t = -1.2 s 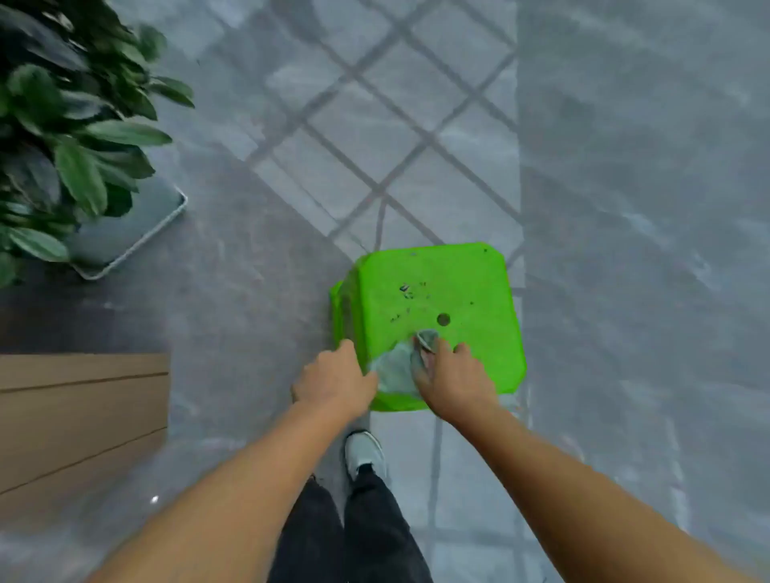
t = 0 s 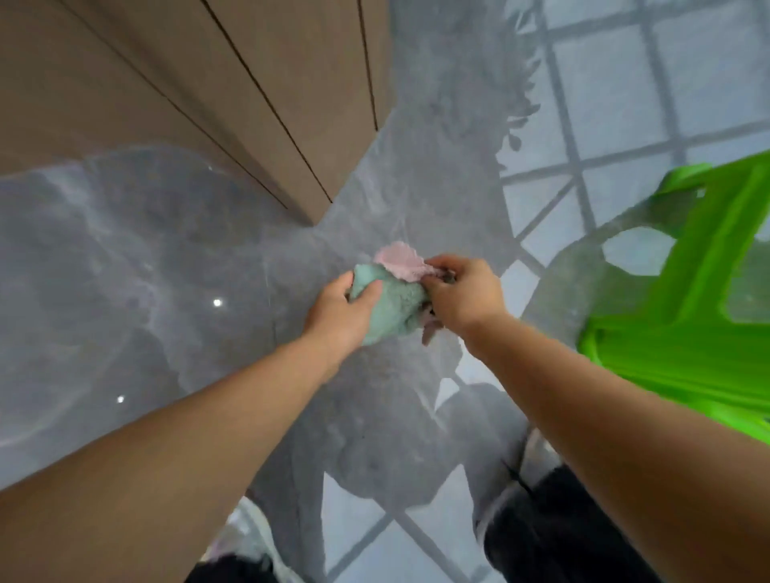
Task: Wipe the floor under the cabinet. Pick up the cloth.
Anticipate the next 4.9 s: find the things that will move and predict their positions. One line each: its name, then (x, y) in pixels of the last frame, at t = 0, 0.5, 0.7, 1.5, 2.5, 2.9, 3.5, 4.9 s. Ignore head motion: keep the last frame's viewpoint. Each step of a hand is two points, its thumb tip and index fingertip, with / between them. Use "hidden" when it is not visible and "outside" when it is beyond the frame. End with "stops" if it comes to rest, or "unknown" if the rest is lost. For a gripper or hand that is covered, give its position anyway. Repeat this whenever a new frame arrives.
green and pink cloth: (395, 296) (361, 223) (408, 137) (347, 227) (177, 186) (257, 248) (369, 238) hidden
left hand: (383, 280)/(379, 282) (303, 261)/(258, 236) (302, 263)/(257, 239) (302, 263)/(259, 236) (196, 286)/(157, 269) stops
right hand: (435, 279)/(412, 276) (328, 232)/(353, 195) (379, 142)/(406, 109) (313, 247)/(345, 202) (154, 207)/(153, 173) (228, 257)/(244, 226) (361, 253)/(354, 216) unknown

